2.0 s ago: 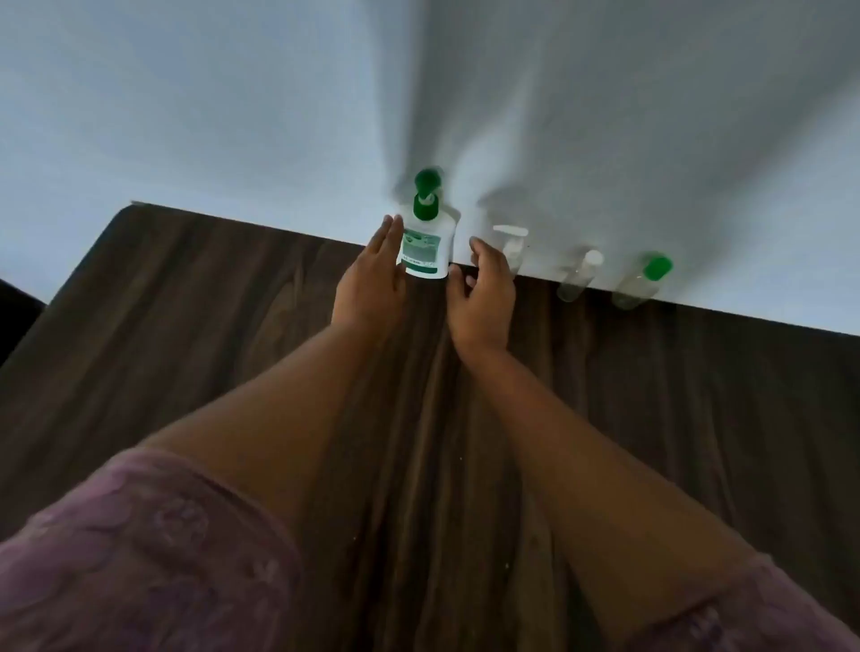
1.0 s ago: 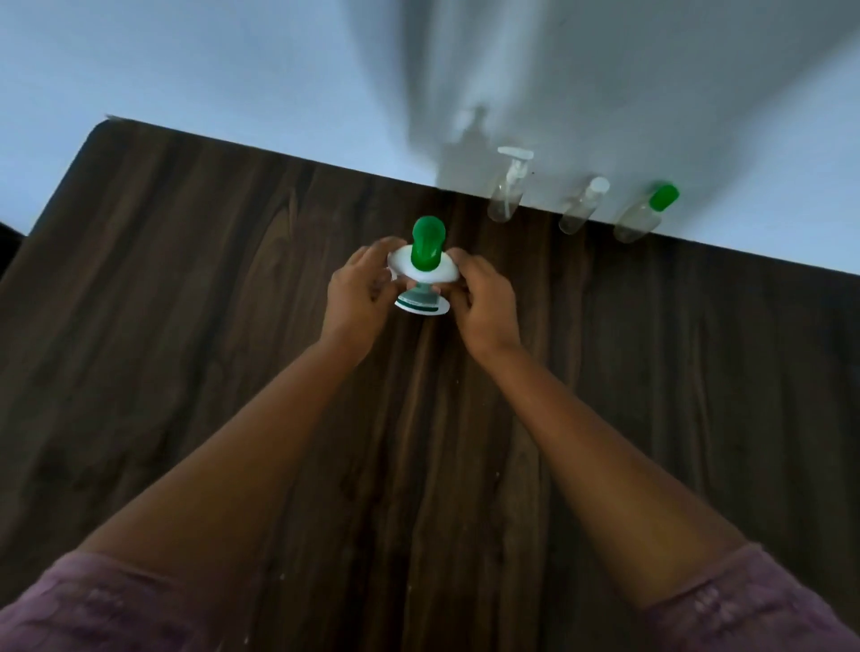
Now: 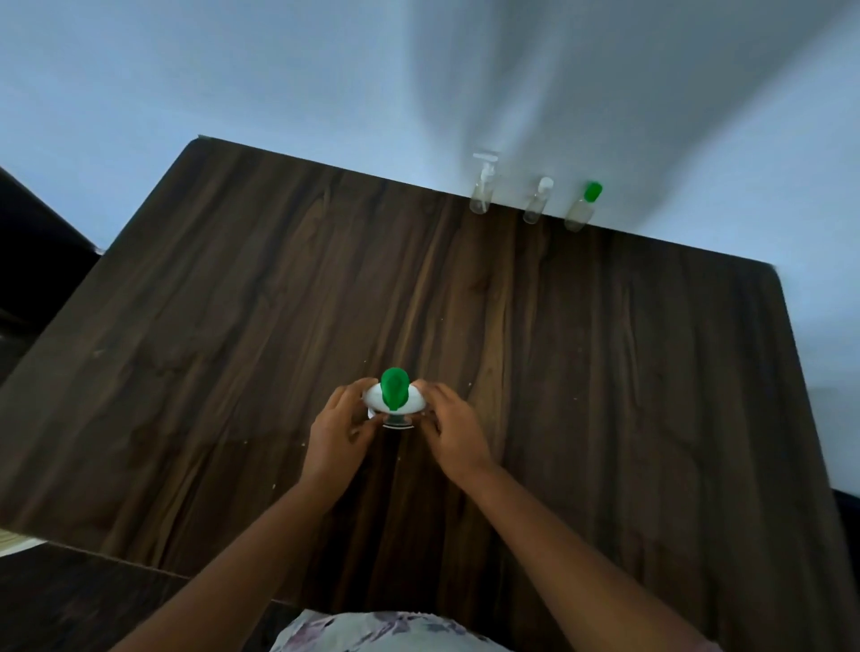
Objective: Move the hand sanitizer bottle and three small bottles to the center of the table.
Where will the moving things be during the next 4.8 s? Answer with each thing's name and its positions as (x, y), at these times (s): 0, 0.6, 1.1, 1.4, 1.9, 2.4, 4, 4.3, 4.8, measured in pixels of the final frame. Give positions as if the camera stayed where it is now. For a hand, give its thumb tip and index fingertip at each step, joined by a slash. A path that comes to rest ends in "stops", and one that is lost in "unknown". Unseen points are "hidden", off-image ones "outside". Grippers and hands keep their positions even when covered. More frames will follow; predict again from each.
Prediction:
small clear bottle with white pump: (482, 188) (482, 188) (482, 188) (483, 190) (486, 259) (476, 389) hidden hidden hidden
left hand: (376, 420)/(376, 385) (352, 344)/(356, 306) (458, 211)/(459, 191) (465, 212)/(470, 184) (457, 275)/(475, 254) (442, 376)/(459, 381) (341, 223)/(350, 219) (400, 158)/(410, 161) (520, 207)/(527, 190)
right hand: (413, 410)/(413, 383) (476, 355)/(482, 324) (483, 211)/(504, 199) (475, 201)/(496, 188) (481, 265)/(493, 256) (468, 394)/(476, 378) (525, 312)/(540, 286) (529, 235)/(554, 213) (535, 199)/(547, 196)

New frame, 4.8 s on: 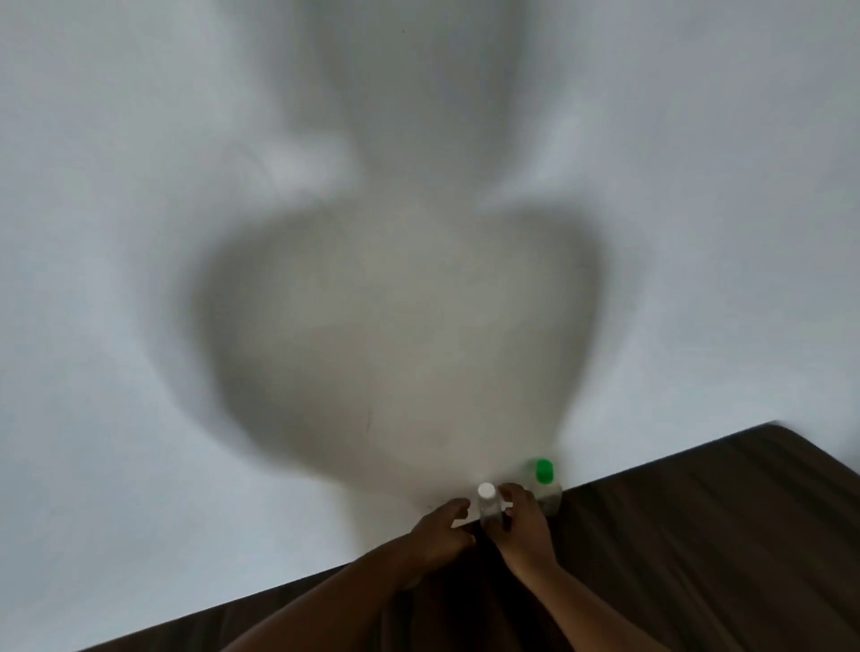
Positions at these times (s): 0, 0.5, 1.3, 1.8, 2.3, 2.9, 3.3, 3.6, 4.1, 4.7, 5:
small clear bottle with white cap: (489, 505) (505, 541) outside outside outside stops
small clear oval bottle: (547, 495) (547, 495) (547, 495) (547, 495) (547, 495) (547, 495) (547, 495) (545, 492) (587, 559) outside outside
green bottle cap: (544, 470) (544, 470) (544, 470) (544, 470) (544, 470) (544, 470) (544, 470) (541, 466) (587, 529) outside outside
left hand: (473, 536)/(468, 498) (478, 594)/(501, 542) outside outside outside (559, 603)/(537, 547) (541, 541)/(525, 482) (547, 533)/(534, 477) (578, 609)/(573, 538) outside outside
right hand: (483, 506)/(494, 489) (503, 539)/(503, 532) outside outside outside outside/(628, 593) (553, 508)/(569, 468) (542, 498)/(549, 466) (599, 560)/(591, 544) outside outside

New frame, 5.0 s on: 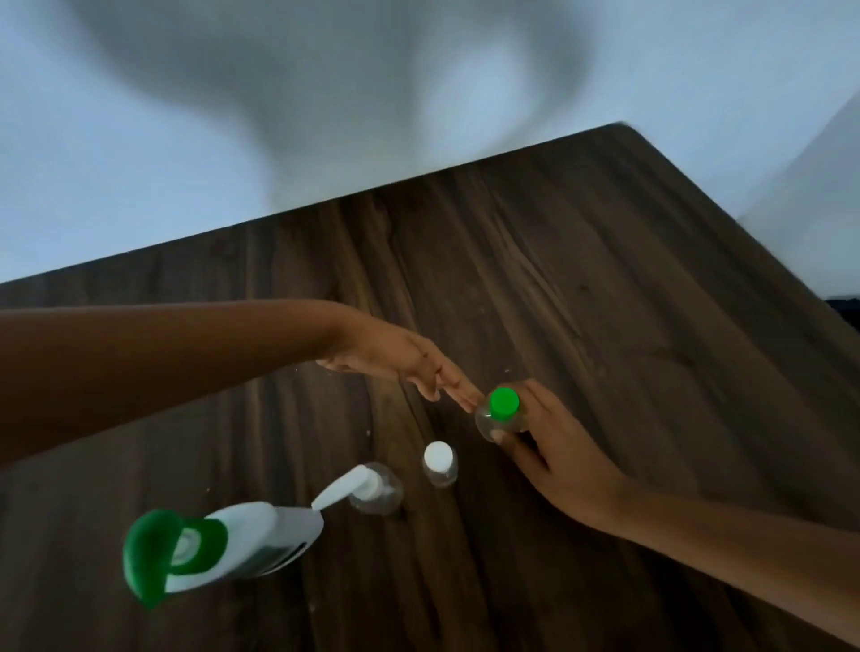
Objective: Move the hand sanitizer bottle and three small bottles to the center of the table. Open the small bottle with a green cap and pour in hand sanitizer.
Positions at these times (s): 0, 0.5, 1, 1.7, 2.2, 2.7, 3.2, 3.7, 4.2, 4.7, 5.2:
white sanitizer bottle with green pump: (239, 544) (239, 544) (239, 544) (239, 544) (239, 544) (239, 544) (239, 544) (239, 544) (239, 544) (239, 544) (249, 561)
small clear oval bottle: (499, 418) (498, 457) (501, 455) (522, 491) outside outside (347, 641) (348, 632) (343, 613) (340, 634) outside
green bottle cap: (503, 403) (504, 450) (507, 454) (541, 507) outside outside outside outside outside outside outside
left hand: (432, 391)/(481, 405) (339, 332)/(371, 302) (22, 493)/(74, 445) (133, 612)/(103, 629) outside outside outside/(291, 638) outside (212, 592)/(185, 614) (177, 591)/(82, 592) (281, 548)/(117, 570)
right hand: (495, 429)/(480, 403) (489, 452)/(503, 473) (486, 466)/(496, 455) (510, 486)/(514, 505) outside outside outside/(323, 616) (331, 629)/(340, 601) (323, 633)/(330, 607) outside/(325, 619) outside

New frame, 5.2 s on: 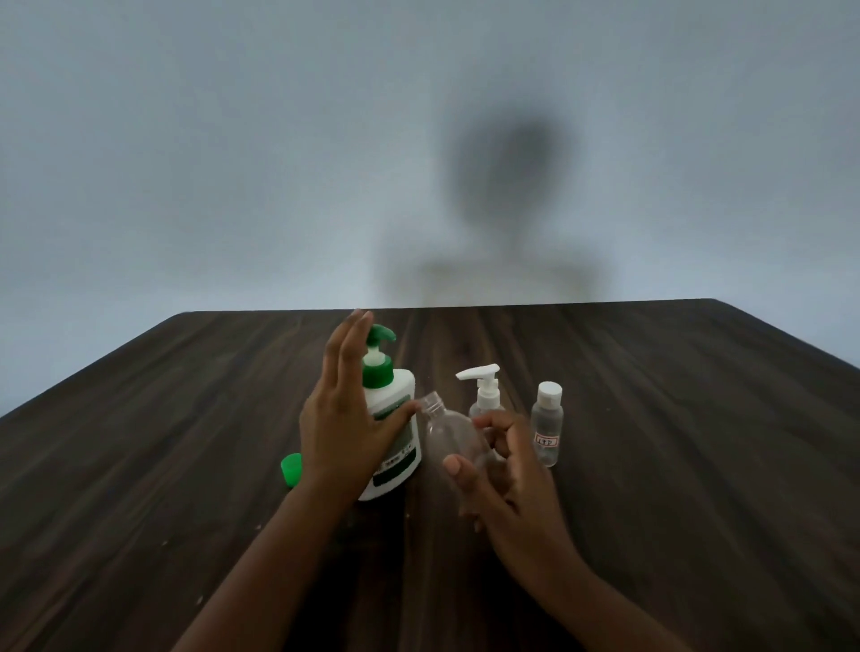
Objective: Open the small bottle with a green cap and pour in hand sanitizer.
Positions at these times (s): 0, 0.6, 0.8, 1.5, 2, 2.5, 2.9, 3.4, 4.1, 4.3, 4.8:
white sanitizer bottle with green pump: (387, 425) (425, 438) (427, 433) (427, 433) (421, 451) stops
small clear oval bottle: (457, 444) (475, 419) (482, 416) (494, 402) (490, 404) (482, 406) (484, 411) (494, 405) (490, 407) stops
left hand: (423, 402)/(371, 313) (458, 428)/(406, 336) (469, 431)/(408, 336) (460, 425)/(414, 340) (394, 392)/(409, 350) (386, 385)/(402, 349) (394, 386)/(407, 352) (394, 386)/(409, 362) (399, 392)/(404, 349) (401, 393)/(401, 347) (404, 385)/(404, 350)
right hand: (449, 460)/(463, 426) (478, 444)/(501, 401) (472, 439)/(494, 390) (495, 429)/(511, 383) (513, 435)/(573, 388) (496, 442)/(552, 392) (485, 453)/(535, 400) (503, 440)/(544, 378) (502, 439)/(531, 383) (513, 431)/(529, 382) (495, 438)/(519, 390)

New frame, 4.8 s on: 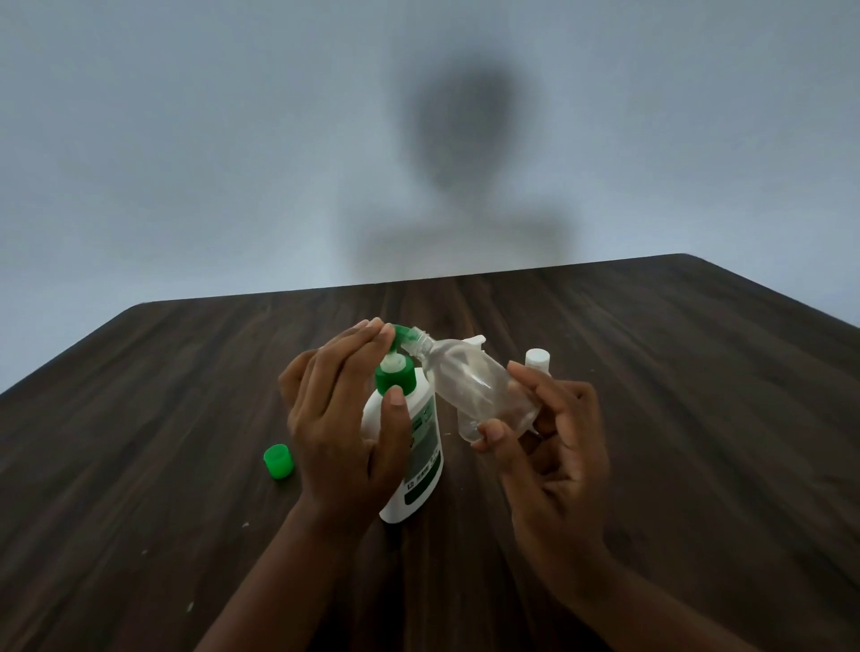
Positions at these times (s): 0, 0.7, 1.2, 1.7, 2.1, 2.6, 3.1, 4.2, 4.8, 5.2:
left hand: (389, 367)/(386, 328) (399, 364)/(391, 326) (386, 372)/(387, 328) (378, 375)/(392, 334) (380, 374)/(393, 326) (385, 377)/(393, 324) (387, 378)/(388, 324) (397, 386)/(389, 332) (394, 386)/(391, 336) (399, 377)/(390, 331)
right hand: (491, 414)/(513, 362) (488, 421)/(512, 371) (489, 423)/(517, 367) (487, 422)/(511, 383) (475, 430)/(504, 384) (470, 436)/(500, 387) (478, 422)/(505, 371) stops

